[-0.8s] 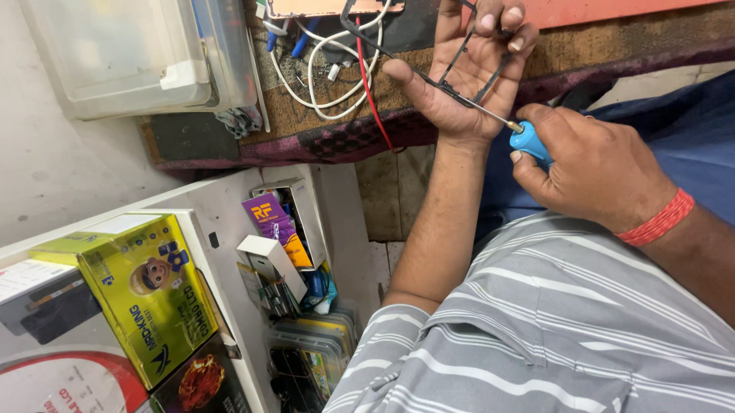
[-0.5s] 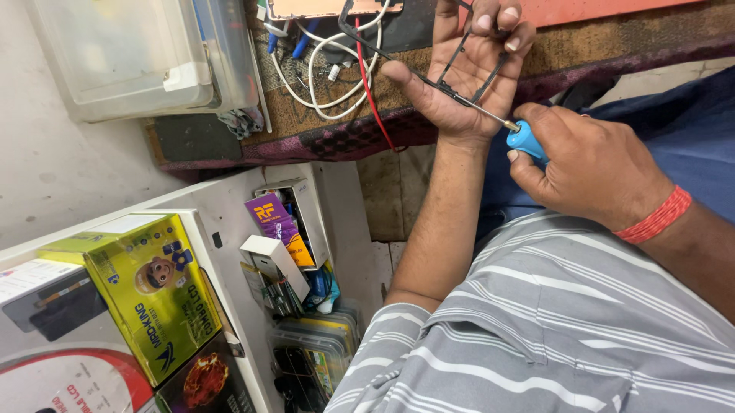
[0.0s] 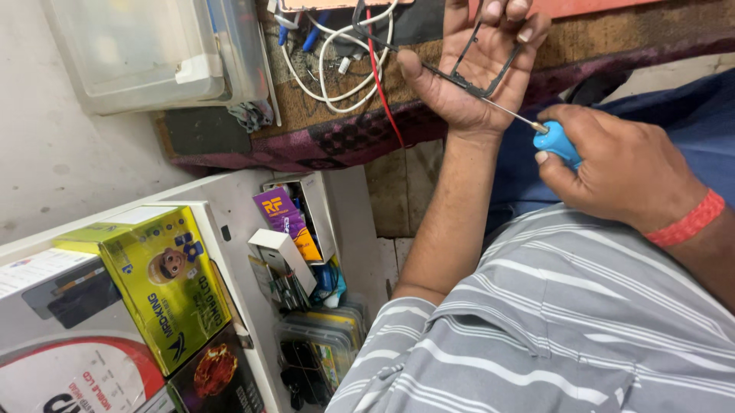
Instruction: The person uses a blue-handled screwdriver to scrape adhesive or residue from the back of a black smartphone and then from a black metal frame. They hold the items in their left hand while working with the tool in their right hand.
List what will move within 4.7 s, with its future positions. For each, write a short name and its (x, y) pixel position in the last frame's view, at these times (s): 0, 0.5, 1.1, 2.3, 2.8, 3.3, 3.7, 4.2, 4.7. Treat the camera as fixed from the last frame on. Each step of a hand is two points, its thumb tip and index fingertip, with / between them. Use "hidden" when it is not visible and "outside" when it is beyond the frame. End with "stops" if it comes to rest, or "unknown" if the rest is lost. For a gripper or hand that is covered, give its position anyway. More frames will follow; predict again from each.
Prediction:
blue-handled screwdriver: (551, 137) (545, 128) (542, 132) (539, 131) (537, 131) (546, 137) (532, 125) (550, 107) (563, 89)
left hand: (398, 66)/(463, 4) (403, 70)/outside (405, 70)/(465, 0) (389, 75)/outside (389, 75)/outside (388, 75)/outside (387, 75)/outside (395, 71)/outside (397, 59)/outside
right hand: (538, 154)/(545, 116) (537, 144)/(546, 103) (532, 148)/(538, 110) (533, 148)/(541, 112) (527, 149)/(534, 114) (537, 153)/(542, 119) (526, 146)/(537, 108) (538, 131)/(552, 95) (548, 113)/(569, 69)

